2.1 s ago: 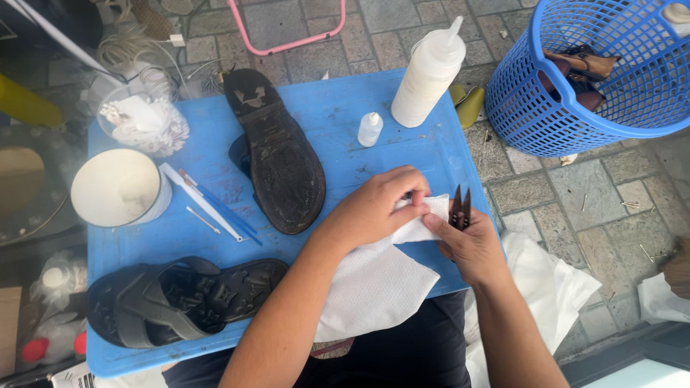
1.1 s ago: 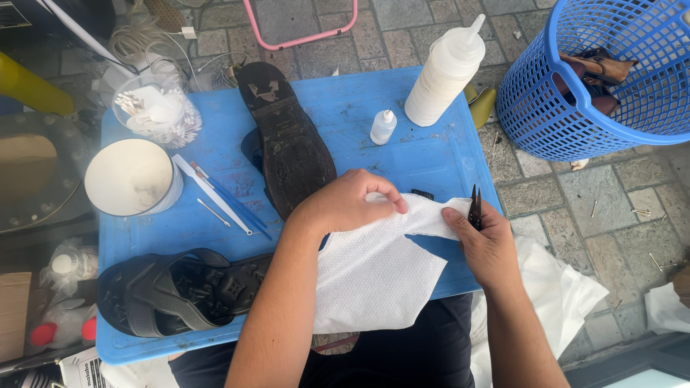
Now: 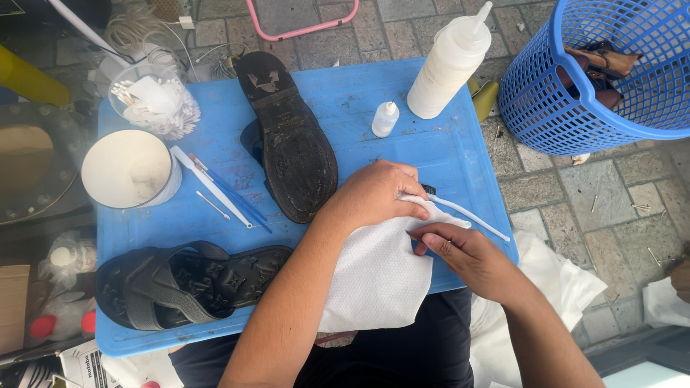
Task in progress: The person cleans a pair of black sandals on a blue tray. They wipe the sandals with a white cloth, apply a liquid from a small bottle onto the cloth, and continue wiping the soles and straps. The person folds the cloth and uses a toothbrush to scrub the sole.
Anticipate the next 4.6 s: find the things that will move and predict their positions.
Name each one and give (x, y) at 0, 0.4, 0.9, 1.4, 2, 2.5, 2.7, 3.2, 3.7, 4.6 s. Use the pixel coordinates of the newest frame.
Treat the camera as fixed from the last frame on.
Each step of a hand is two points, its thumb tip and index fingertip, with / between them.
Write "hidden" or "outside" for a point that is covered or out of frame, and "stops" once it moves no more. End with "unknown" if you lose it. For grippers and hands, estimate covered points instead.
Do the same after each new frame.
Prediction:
black thread snips: (418, 239) (415, 238) (413, 234) (413, 233) (413, 233) (410, 230) (409, 230) (403, 225) (402, 226) (397, 223)
left hand: (427, 219)/(426, 201) (429, 217)/(431, 202) (431, 217)/(430, 201) (431, 216)/(431, 200) (430, 213)/(432, 197) (431, 211)/(432, 199) (432, 214)/(432, 198) (431, 211)/(432, 197) (418, 219)/(425, 167) (399, 186)/(389, 172)
right hand: (428, 238)/(411, 237) (422, 235)/(409, 236) (417, 232)/(417, 252) (417, 230)/(415, 248) (418, 228)/(411, 243) (417, 229)/(407, 240) (412, 227)/(405, 240) (405, 225)/(401, 239) (407, 225)/(398, 231) (399, 217)/(387, 226)

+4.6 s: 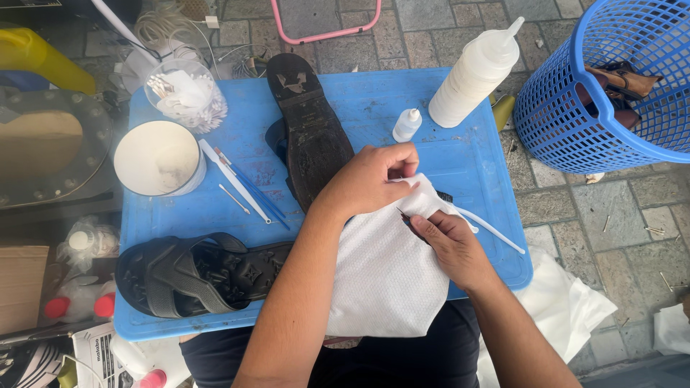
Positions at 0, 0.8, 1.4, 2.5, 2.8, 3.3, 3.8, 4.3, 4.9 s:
large white cloth: (388, 269) (390, 276) (391, 276) (389, 281) (389, 281) (390, 281) (391, 285) (392, 296) (384, 310)
black thread snips: (412, 224) (415, 225) (416, 227) (416, 228) (415, 229) (414, 226) (415, 224) (416, 219) (419, 264)
left hand: (418, 187)/(409, 173) (419, 214)/(425, 196) (427, 212)/(430, 191) (416, 209)/(423, 194) (421, 208)/(427, 195) (420, 207)/(427, 192) (427, 205)/(438, 194) (432, 200)/(439, 188) (419, 187)/(432, 170)
right hand: (415, 218)/(401, 226) (419, 222)/(407, 229) (422, 224)/(411, 226) (421, 226)/(413, 235) (416, 222)/(409, 234) (423, 219)/(413, 226) (419, 219)/(414, 231) (421, 217)/(405, 217) (411, 262)/(401, 243)

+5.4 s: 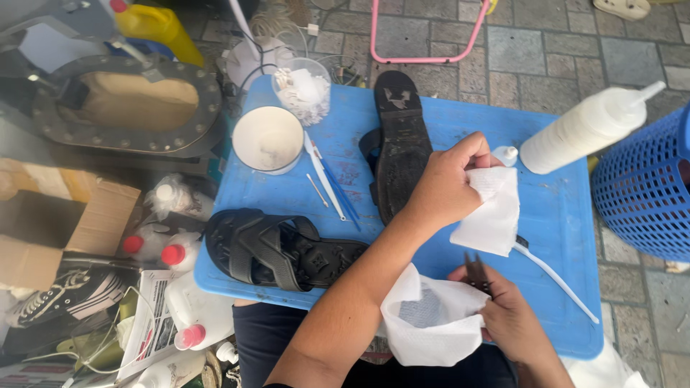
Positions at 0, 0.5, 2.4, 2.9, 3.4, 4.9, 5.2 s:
large white cloth: (431, 321) (397, 324) hidden (420, 296) (450, 296) (379, 299) (377, 304)
small white cloth scrap: (491, 210) (338, 133) hidden hidden hidden hidden hidden
black thread snips: (475, 276) (473, 278) hidden hidden (497, 214) (535, 370) (505, 356)
left hand: (494, 181)/(482, 167) (337, 104)/(327, 90) (149, 333)/(144, 322) (131, 323)/(102, 309) (462, 315)/(422, 250) (394, 186)/(381, 185) (413, 193)/(401, 188)
right hand: (466, 304)/(456, 278) (457, 284)/(451, 274) unknown

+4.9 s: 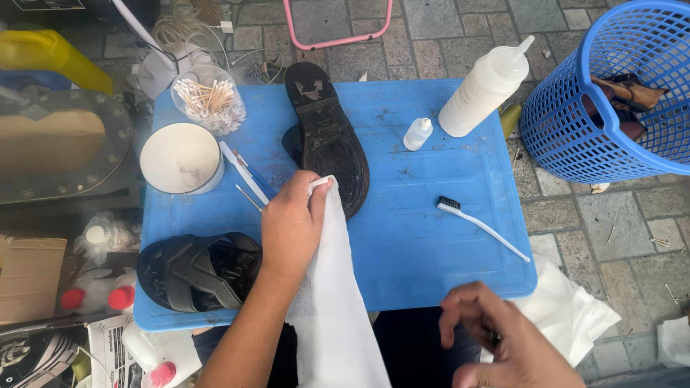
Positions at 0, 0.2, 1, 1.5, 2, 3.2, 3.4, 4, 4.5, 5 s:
large white cloth: (332, 302) (333, 306) (345, 283) (347, 293) (406, 296) (400, 303) (398, 304) (401, 303) (402, 302) (405, 308)
black thread snips: (491, 334) (464, 326) (396, 307) (392, 324) (542, 303) (431, 246) (433, 246) (437, 247) (447, 240) (443, 214)
left hand: (329, 183)/(317, 184) (351, 185)/(339, 182) (356, 169)/(343, 171) (355, 165)/(341, 166) (339, 168)/(325, 171) (397, 222)/(383, 226) (394, 224)/(397, 225) (399, 231)/(404, 228) (399, 234)/(403, 224) (395, 229)/(395, 212)
right hand: (462, 375)/(453, 312) outside/(393, 364) (369, 307)/(373, 278) (369, 349)/(373, 339) (504, 321)/(504, 298) (409, 248)/(415, 252) (404, 242)/(416, 254) (407, 241)/(422, 255) (411, 244)/(423, 230) (403, 220)/(400, 213)

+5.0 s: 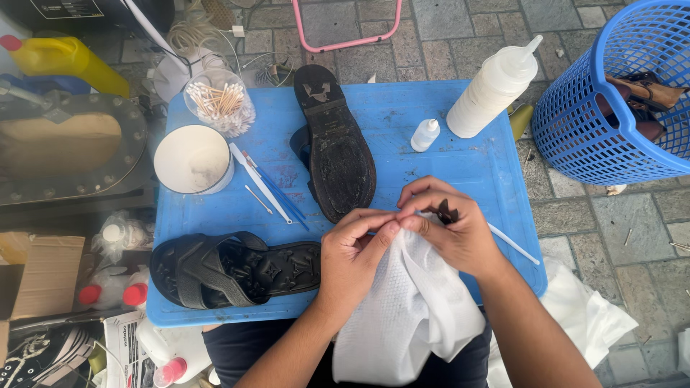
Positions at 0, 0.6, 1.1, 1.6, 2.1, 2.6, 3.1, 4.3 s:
large white cloth: (408, 307) (405, 298) (400, 300) (433, 286) (447, 297) (439, 269) (424, 273) (431, 267)
black thread snips: (445, 213) (497, 164) (508, 166) (485, 174) (446, 182) (454, 166) (453, 186) (513, 229)
left hand: (398, 229)/(397, 212) (339, 328)/(328, 320) (295, 295)/(305, 279) (358, 339)/(362, 306) (434, 299)/(413, 290) (432, 256)/(396, 222) (424, 220)/(397, 210) (371, 205)/(376, 195)
right hand: (405, 219)/(402, 212) (469, 149)/(472, 152) (490, 156)/(497, 163) (460, 169)/(463, 176) (419, 174)/(424, 172) (431, 177)/(434, 172) (422, 193)/(420, 187) (474, 229)/(492, 230)

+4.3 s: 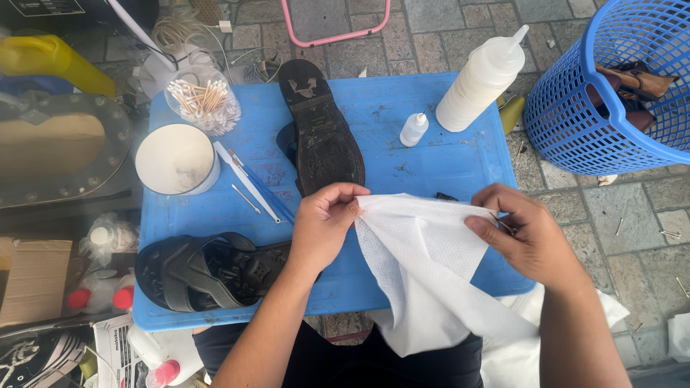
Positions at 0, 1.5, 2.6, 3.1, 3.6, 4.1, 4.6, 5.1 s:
large white cloth: (423, 264) (381, 252) (399, 260) (413, 266) (415, 267) (419, 267) (383, 305) (389, 300)
black thread snips: (505, 225) (459, 264) (463, 267) (484, 227) (491, 211) (485, 209) (415, 227) (433, 219)
left hand: (362, 202)/(367, 192) (357, 165)/(353, 149) (367, 187)/(360, 176) (366, 200)/(358, 198) (364, 221)/(363, 220) (370, 215)/(363, 214) (382, 215)/(371, 208) (386, 251)/(372, 239)
right hand: (466, 225)/(483, 226) (434, 260)/(429, 246) (452, 256)/(446, 247) (464, 238)/(462, 214) (474, 202)/(465, 203) (468, 196)/(477, 199) (393, 220)/(406, 197) (406, 213)/(408, 213)

